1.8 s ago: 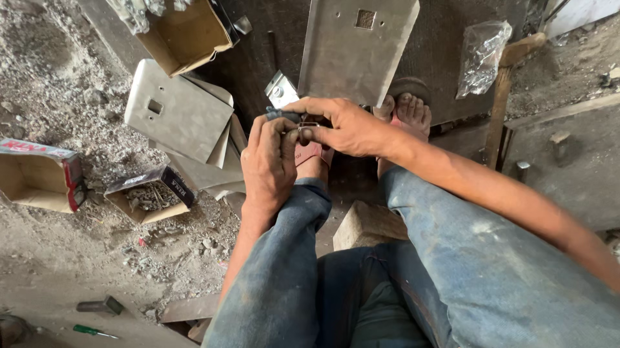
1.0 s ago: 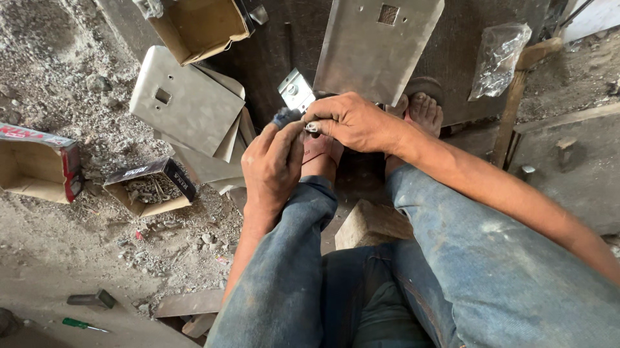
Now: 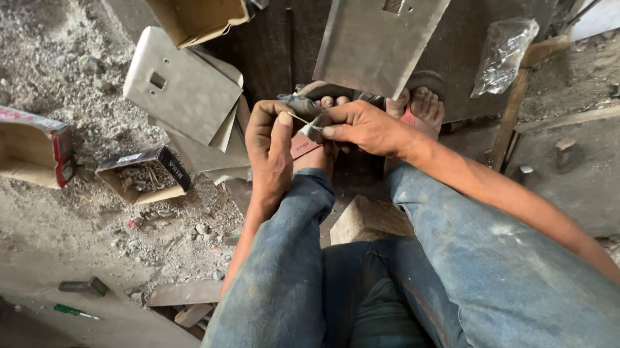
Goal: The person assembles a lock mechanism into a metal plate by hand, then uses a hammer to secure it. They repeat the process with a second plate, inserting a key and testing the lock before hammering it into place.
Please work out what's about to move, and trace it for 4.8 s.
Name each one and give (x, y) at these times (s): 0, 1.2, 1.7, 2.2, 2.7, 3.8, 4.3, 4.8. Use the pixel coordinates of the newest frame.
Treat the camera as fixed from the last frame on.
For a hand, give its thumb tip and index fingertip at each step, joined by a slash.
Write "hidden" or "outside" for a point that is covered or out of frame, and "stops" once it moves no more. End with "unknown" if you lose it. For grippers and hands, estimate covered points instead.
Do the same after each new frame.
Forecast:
small silver lock body: (312, 130) hidden (341, 133) (294, 116) (272, 87) stops
keys on a string: (306, 123) (340, 133) (356, 119) (377, 109) (380, 89) (437, 82) (392, 67) (403, 71)
left hand: (285, 113)/(289, 114) (350, 134)/(348, 90) (350, 154)/(342, 111) (299, 129)/(287, 91) (341, 113)/(341, 104) (424, 116)/(409, 106) (404, 105)/(394, 93) (400, 100)/(393, 90)
right hand: (325, 132)/(311, 135) (358, 134)/(349, 131) (364, 127)/(361, 123) (395, 106)/(392, 106) (419, 64)/(412, 68) (478, 36)/(470, 31) (435, 58)/(413, 56) (410, 73)/(402, 38)

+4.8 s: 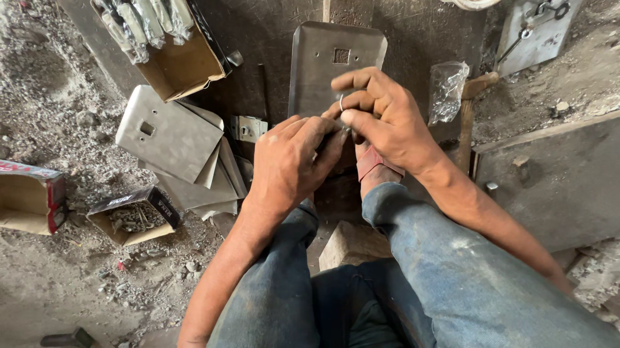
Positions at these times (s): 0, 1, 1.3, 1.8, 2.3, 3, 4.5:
keys on a string: (342, 114) (335, 124) (351, 129) (362, 120) (372, 122) (368, 122) (361, 132)
left hand: (341, 136)/(333, 129) (324, 129)/(316, 123) (343, 134)/(334, 127) (366, 131)/(355, 125) (361, 127)/(357, 120) (366, 126)/(356, 121) (357, 133)/(357, 124)
right hand: (350, 114)/(340, 89) (352, 117)/(351, 97) (365, 116)/(364, 99) (369, 130)/(362, 106) (383, 120)/(378, 98) (378, 133)/(363, 102) (373, 136)/(356, 103)

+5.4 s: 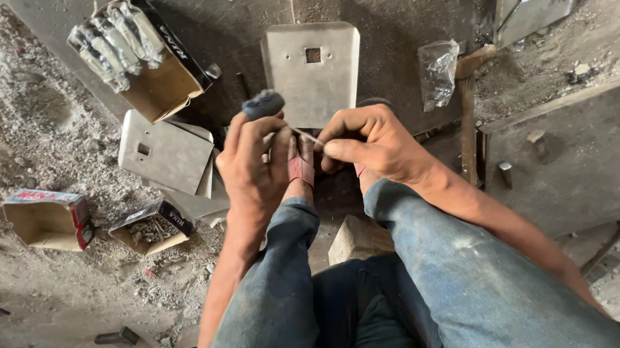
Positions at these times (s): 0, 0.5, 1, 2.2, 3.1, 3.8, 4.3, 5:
keys on a string: (306, 136) (310, 124) (320, 127) (318, 122) (317, 131) (320, 132) (309, 132) (323, 121)
left hand: (285, 125)/(277, 120) (310, 136)/(306, 126) (317, 136)/(316, 112) (318, 127)/(312, 121) (313, 131)/(311, 127) (320, 136)/(314, 127) (302, 129)/(297, 123) (286, 136)/(280, 127)
right hand: (331, 147)/(322, 149) (327, 139)/(312, 124) (330, 132)/(323, 138) (325, 127)/(319, 127) (324, 132)/(323, 129) (326, 127)/(324, 133) (323, 135)/(317, 134) (359, 115)/(352, 115)

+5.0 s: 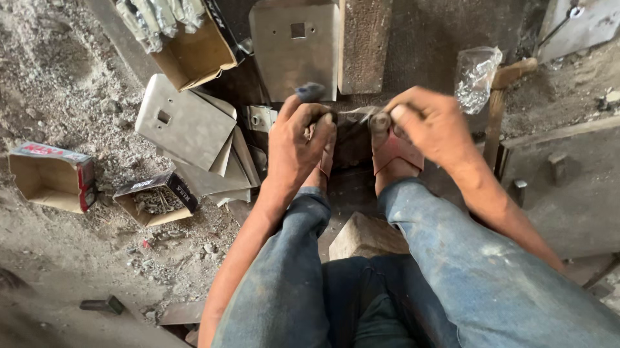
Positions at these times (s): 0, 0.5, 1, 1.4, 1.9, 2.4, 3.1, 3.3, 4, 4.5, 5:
small silver lock body: (261, 119) (261, 119) (261, 132) (247, 149) (312, 126) (359, 130) (341, 123) (338, 123) (349, 118) (345, 118) (343, 122)
steel plate with square hole: (295, 50) (295, 50) (339, 84) (387, 120) (385, 117) (367, 151) (348, 142) (347, 140) (358, 131) (354, 132) (352, 135)
keys on a string: (349, 113) (451, 55) stops
left hand: (323, 120)/(319, 110) (257, 133)/(253, 104) (267, 148)/(243, 121) (236, 174)/(217, 131) (319, 150)/(297, 98) (368, 154)/(365, 107) (342, 143)/(331, 105) (339, 144)/(328, 104) (159, 212)/(153, 208) (164, 205)/(150, 199) (154, 202)/(151, 199)
right hand: (399, 109)/(391, 108) (346, 73)/(341, 42) unknown

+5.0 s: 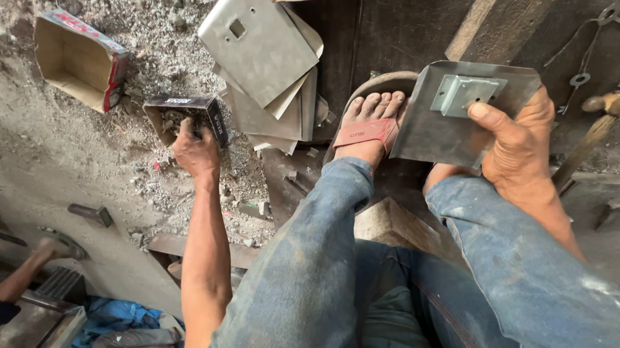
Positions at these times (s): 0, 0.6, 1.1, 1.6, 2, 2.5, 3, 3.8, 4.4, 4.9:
small silver lock body: (468, 97) (457, 98) (447, 100) (439, 100) (444, 100) (447, 99) (444, 98) (470, 95) (523, 94) (526, 99)
steel plate with square hole: (462, 115) (451, 115) (443, 117) (437, 117) (440, 118) (443, 117) (440, 115) (467, 113) (516, 110) (523, 117)
left hand: (193, 124)/(190, 119) (187, 133)/(186, 137) (184, 127)/(179, 125) (205, 137)/(204, 133) (206, 137)/(203, 142) (188, 134)/(185, 142) (205, 137)/(204, 136) (210, 124)/(207, 121) (401, 40)/(396, 33) (410, 40)/(411, 27)
right hand: (475, 113)/(491, 88) (462, 110)/(478, 88) (452, 111)/(469, 89) (445, 114)/(460, 86) (449, 115)/(464, 89) (452, 115)/(468, 90) (449, 114)/(465, 89) (477, 109)/(493, 79) (526, 109)/(545, 83) (533, 113)/(547, 91)

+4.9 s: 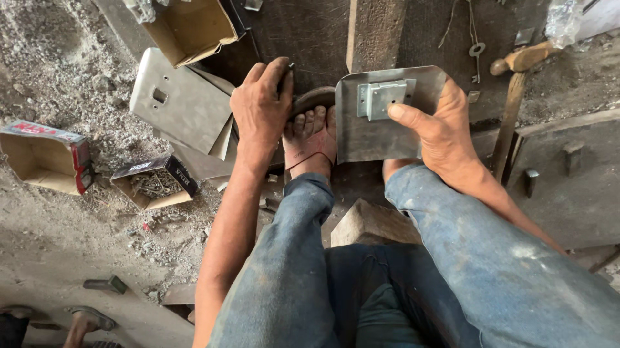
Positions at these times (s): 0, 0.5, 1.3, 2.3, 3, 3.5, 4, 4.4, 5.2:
small silver lock body: (386, 100) (386, 98) (377, 96) (339, 110) (203, 144) (206, 133) (228, 119) (237, 112) (236, 110)
steel plate with square hole: (389, 115) (388, 113) (382, 106) (343, 122) (223, 150) (224, 141) (236, 126) (243, 119) (243, 116)
small metal rivet: (291, 65) (304, 66) (356, 98) hidden hidden hidden hidden hidden hidden
small metal rivet: hidden hidden hidden hidden hidden hidden (245, 112) (245, 97) hidden
left hand: (288, 71)/(283, 61) (306, 71)/(301, 67) (354, 102)/(349, 100) (320, 120)/(316, 107) (193, 162)/(189, 152) (194, 153)/(189, 139) (215, 139)/(206, 129) (226, 134)/(215, 122) (222, 131)/(215, 118)
right hand: (394, 110)/(400, 88) (392, 109)/(400, 84) (385, 107)/(398, 85) (349, 122)/(354, 96) (273, 87)/(265, 84) (266, 93)/(256, 88) (254, 106)/(250, 103) (252, 101)/(254, 95) (253, 95)/(252, 72)

